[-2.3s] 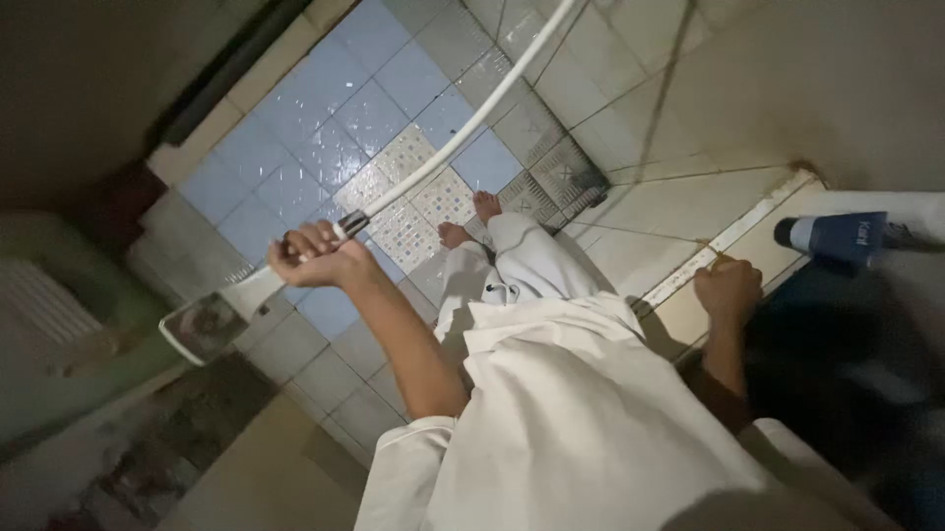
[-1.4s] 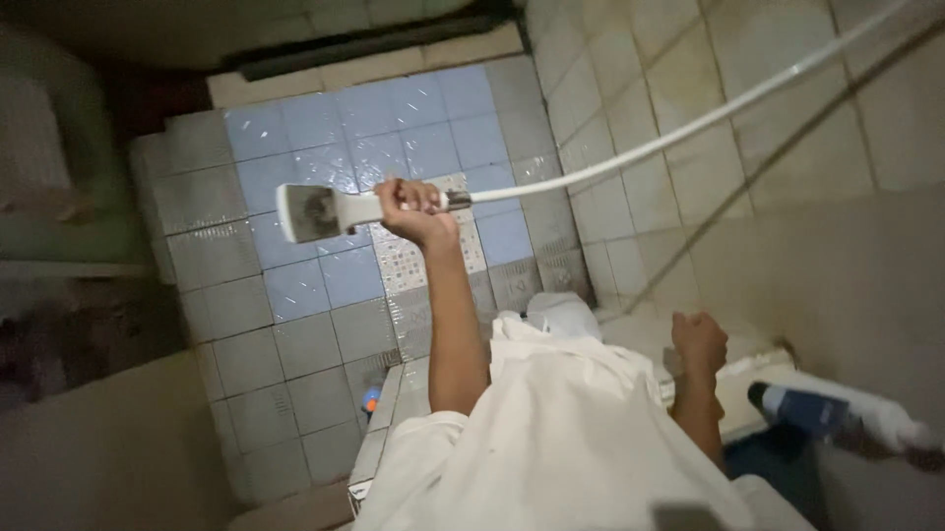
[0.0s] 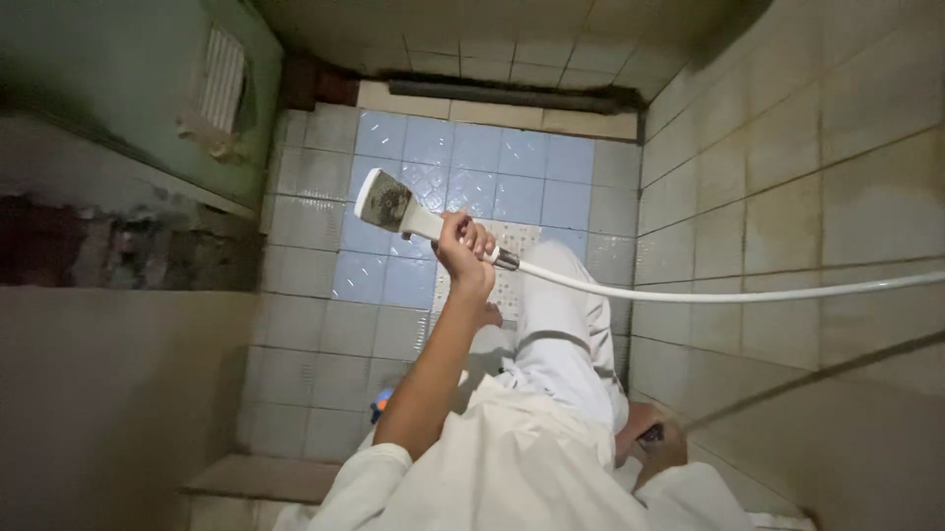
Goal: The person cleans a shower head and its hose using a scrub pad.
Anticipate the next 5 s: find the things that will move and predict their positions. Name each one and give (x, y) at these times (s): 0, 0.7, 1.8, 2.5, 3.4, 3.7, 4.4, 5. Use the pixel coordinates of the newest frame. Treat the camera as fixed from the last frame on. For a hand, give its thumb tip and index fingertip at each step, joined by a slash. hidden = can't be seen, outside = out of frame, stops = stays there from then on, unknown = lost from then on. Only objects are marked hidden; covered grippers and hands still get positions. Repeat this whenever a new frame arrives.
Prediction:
white handheld shower head with hose: (418, 220) (425, 220) (428, 240) (434, 242) (437, 240) (433, 235) (425, 227) (430, 232)
dark metallic scrub pad: (651, 435) hidden hidden hidden hidden hidden hidden (574, 271)
left hand: (461, 211)/(458, 233) (471, 208)/(468, 232) (471, 230)/(470, 252) (475, 226)/(477, 248) (478, 224)/(477, 244) (472, 225)/(471, 246) (470, 217)/(467, 236) (460, 223)/(463, 214)
right hand: (675, 376)/(675, 399) (665, 412)/(670, 415) (640, 413)/(637, 430) (645, 418)/(641, 428) (642, 415)/(638, 425) (640, 408)/(637, 422) (714, 396)/(724, 409) (542, 284)/(584, 233)

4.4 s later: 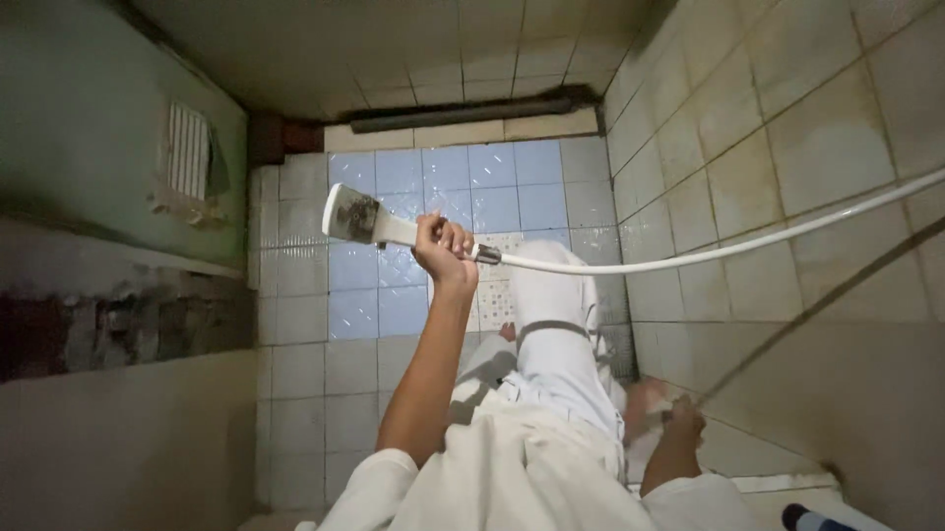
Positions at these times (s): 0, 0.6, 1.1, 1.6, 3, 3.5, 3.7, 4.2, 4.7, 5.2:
white handheld shower head with hose: (393, 229) (398, 232) (371, 229) (340, 263) (384, 255) (392, 255) (387, 256) (393, 262) stops
dark metallic scrub pad: hidden (538, 241) (463, 235) (418, 251) (378, 216) (375, 218) (386, 234) (366, 228) (378, 228) (377, 232)
left hand: (435, 211)/(435, 230) (424, 218)/(426, 210) (382, 245)/(364, 205) (285, 323)/(318, 267) (334, 239)/(349, 223) (341, 240)/(361, 226) (340, 249)/(355, 232) (340, 253)/(362, 234) (343, 258)/(362, 237) (348, 259)/(361, 237)
right hand: (716, 348)/(729, 359) (511, 261)/(539, 203) (457, 252)/(453, 221) (399, 287)/(400, 227) (358, 216)/(365, 208) (359, 224)/(385, 216) (365, 236)/(391, 228) (352, 232)/(377, 228) (358, 233)/(387, 224) (361, 232)/(384, 228)

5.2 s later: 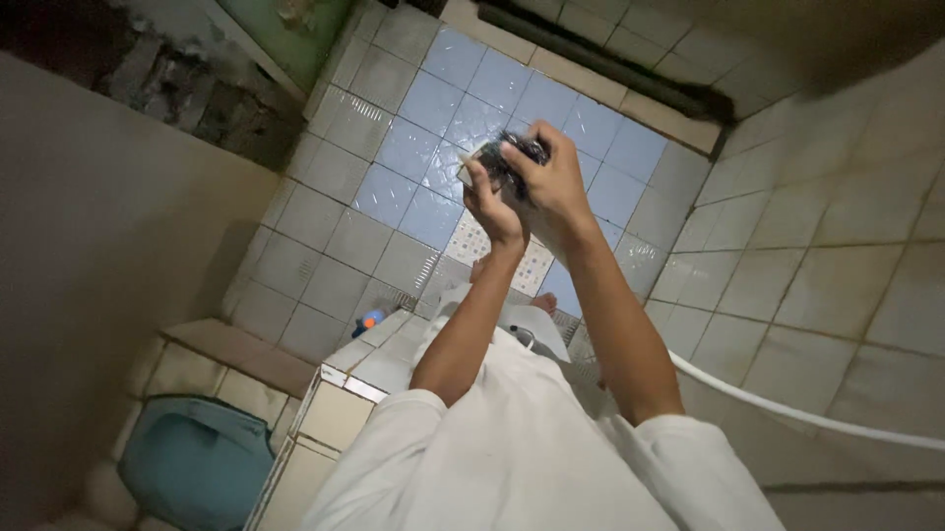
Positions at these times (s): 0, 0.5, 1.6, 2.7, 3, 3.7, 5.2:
dark metallic scrub pad: (518, 155) (521, 158) (590, 149) (527, 171) (533, 177) (528, 170) (532, 179)
right hand: (503, 146)/(527, 155) (501, 151)/(525, 159) (587, 125)/(591, 117) (510, 164)/(515, 149) (513, 169)/(520, 153) stops

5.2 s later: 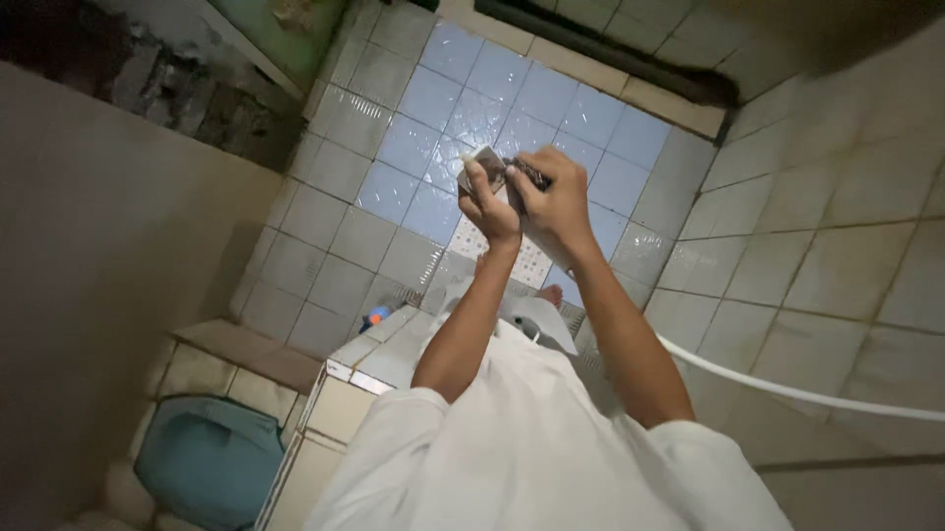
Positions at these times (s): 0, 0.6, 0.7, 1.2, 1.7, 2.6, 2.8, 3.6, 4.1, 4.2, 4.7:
white handheld shower head with hose: (508, 193) (507, 193) (508, 192) (510, 195) (508, 192) (508, 197) (505, 199) (486, 190) (491, 202) stops
dark metallic scrub pad: (530, 174) (528, 169) (530, 170) (517, 153) (535, 174) (564, 176) (548, 180) (537, 207) (551, 219) (556, 220) (530, 226)
left hand: (473, 162)/(492, 160) (473, 169)/(491, 161) (475, 165)/(493, 160) (478, 171)/(493, 162) (474, 168)/(491, 160) (438, 190)/(475, 171) (433, 194)/(471, 177) (393, 185)/(449, 175) (394, 221)/(458, 187) (385, 226)/(459, 187) (508, 228)/(473, 181)
right hand: (513, 168)/(517, 154) (511, 164)/(516, 152) (513, 166)/(518, 152) (500, 155)/(507, 143) (512, 170)/(516, 155) (552, 162)/(556, 153) (533, 174)/(534, 160) (529, 209)/(522, 186) (529, 214)/(536, 197) (524, 213)/(537, 195) (492, 225)/(513, 202)

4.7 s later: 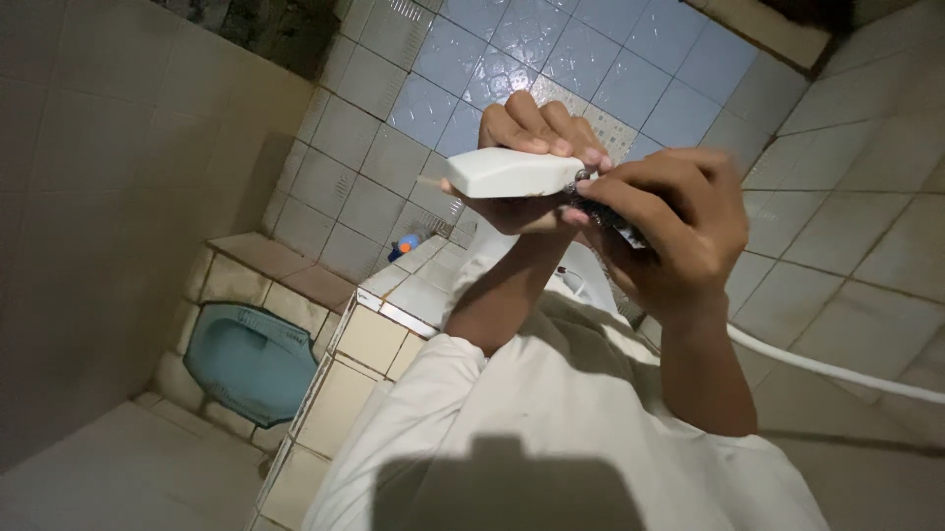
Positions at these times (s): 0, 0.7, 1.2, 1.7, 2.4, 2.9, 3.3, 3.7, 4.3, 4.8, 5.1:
white handheld shower head with hose: (564, 176) (572, 150) (577, 154) (574, 152) (574, 147) (588, 157) (594, 114) (597, 136) (602, 150) (612, 153) (623, 149)
dark metallic scrub pad: (608, 218) (598, 188) (624, 175) (640, 169) (630, 152) (636, 142) (628, 163) (627, 161) (623, 170) (633, 167) (629, 191)
left hand: (581, 219)/(540, 148) (475, 179)/(542, 147) (503, 169)/(546, 133) (510, 155)/(551, 131) (489, 123)/(520, 87) (509, 104)/(607, 108) (555, 38)/(601, 67) (546, 64)/(579, 85) (582, 156)/(586, 120) (562, 170)/(583, 132) (561, 162)/(584, 121)
right hand: (558, 208)/(592, 186) (571, 178)/(605, 151) (608, 164)/(616, 149) (584, 155)/(615, 140) (583, 159)/(612, 116) (607, 146)/(610, 120) (616, 155)/(633, 124) (606, 166)/(615, 139) (610, 153)/(624, 134) (610, 145)/(621, 133) (606, 162)/(617, 147)

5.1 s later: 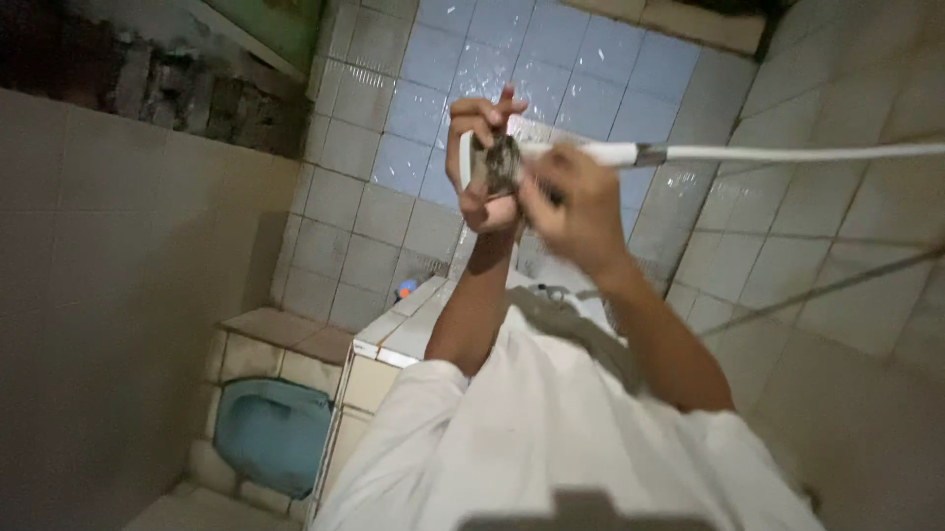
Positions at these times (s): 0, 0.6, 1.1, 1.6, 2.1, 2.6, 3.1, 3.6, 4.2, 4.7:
white handheld shower head with hose: (529, 156) (531, 155) (510, 153) (517, 152) (509, 158) (506, 161) (510, 154) (524, 161) (525, 162) (536, 162)
dark metallic scrub pad: (548, 192) (533, 201) hidden hidden hidden hidden hidden (521, 186) (579, 140) (551, 152)
left hand: (476, 176)/(495, 141) (473, 163)/(488, 132) (484, 161)/(491, 129) (473, 158)/(480, 131) (483, 158)/(494, 126) (478, 157)/(484, 130) (481, 159)/(491, 130) (479, 162)/(484, 128) (477, 160)/(491, 133) (508, 167)/(510, 134)
right hand: (521, 171)/(528, 157) (518, 184)/(519, 168) (523, 162)/(523, 146) (518, 194)/(511, 173) (523, 186)/(523, 169) (520, 175)/(517, 157) (523, 174)/(518, 157) (539, 212)/(528, 190) (589, 126)/(592, 102) (550, 149)/(552, 133)

